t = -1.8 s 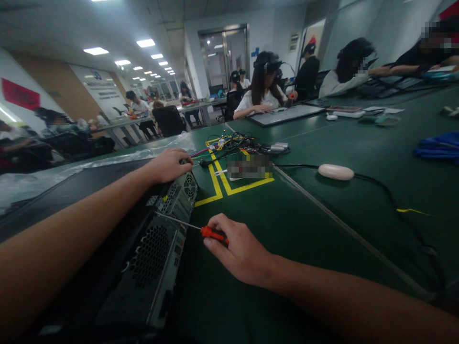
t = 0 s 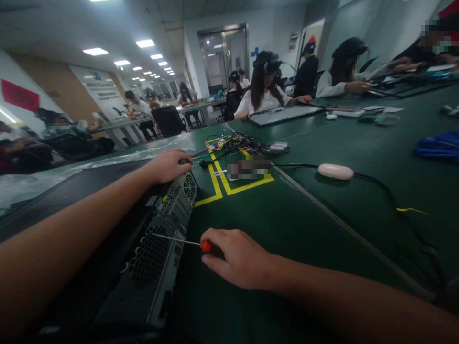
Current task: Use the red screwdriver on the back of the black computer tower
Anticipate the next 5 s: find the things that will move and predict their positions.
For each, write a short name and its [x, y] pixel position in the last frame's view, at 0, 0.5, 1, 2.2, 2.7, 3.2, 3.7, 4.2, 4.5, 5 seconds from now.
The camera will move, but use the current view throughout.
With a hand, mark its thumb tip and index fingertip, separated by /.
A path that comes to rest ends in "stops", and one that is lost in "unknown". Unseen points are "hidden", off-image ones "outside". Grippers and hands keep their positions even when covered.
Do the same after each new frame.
red and black screwdriver: [204, 246] [204, 242] [207, 232] [203, 229] [206, 221] stops
left hand: [192, 166]/[191, 168] [191, 166]/[191, 168] [191, 166]/[191, 168] [191, 164]/[192, 166] [192, 165]/[194, 165] [189, 164]/[188, 159] [189, 166]/[191, 166] [189, 162]/[188, 158] stops
right hand: [204, 258]/[202, 252] [204, 251]/[200, 241] [207, 242]/[207, 236] [201, 238]/[201, 235] [202, 230]/[210, 224] [206, 238]/[213, 218] [204, 220]/[208, 223] [200, 233]/[212, 218] [203, 225]/[210, 220] [206, 232]/[213, 219]

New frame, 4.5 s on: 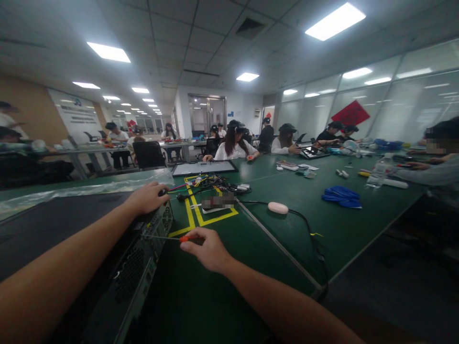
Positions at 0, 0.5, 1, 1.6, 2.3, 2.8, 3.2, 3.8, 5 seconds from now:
right hand: [178, 247]/[183, 243] [179, 252]/[186, 241] [177, 255]/[183, 242] [178, 254]/[184, 243] [179, 243]/[181, 246] [179, 251]/[186, 241] [179, 251]/[185, 242] [181, 242]/[182, 246] [179, 256]/[185, 243]

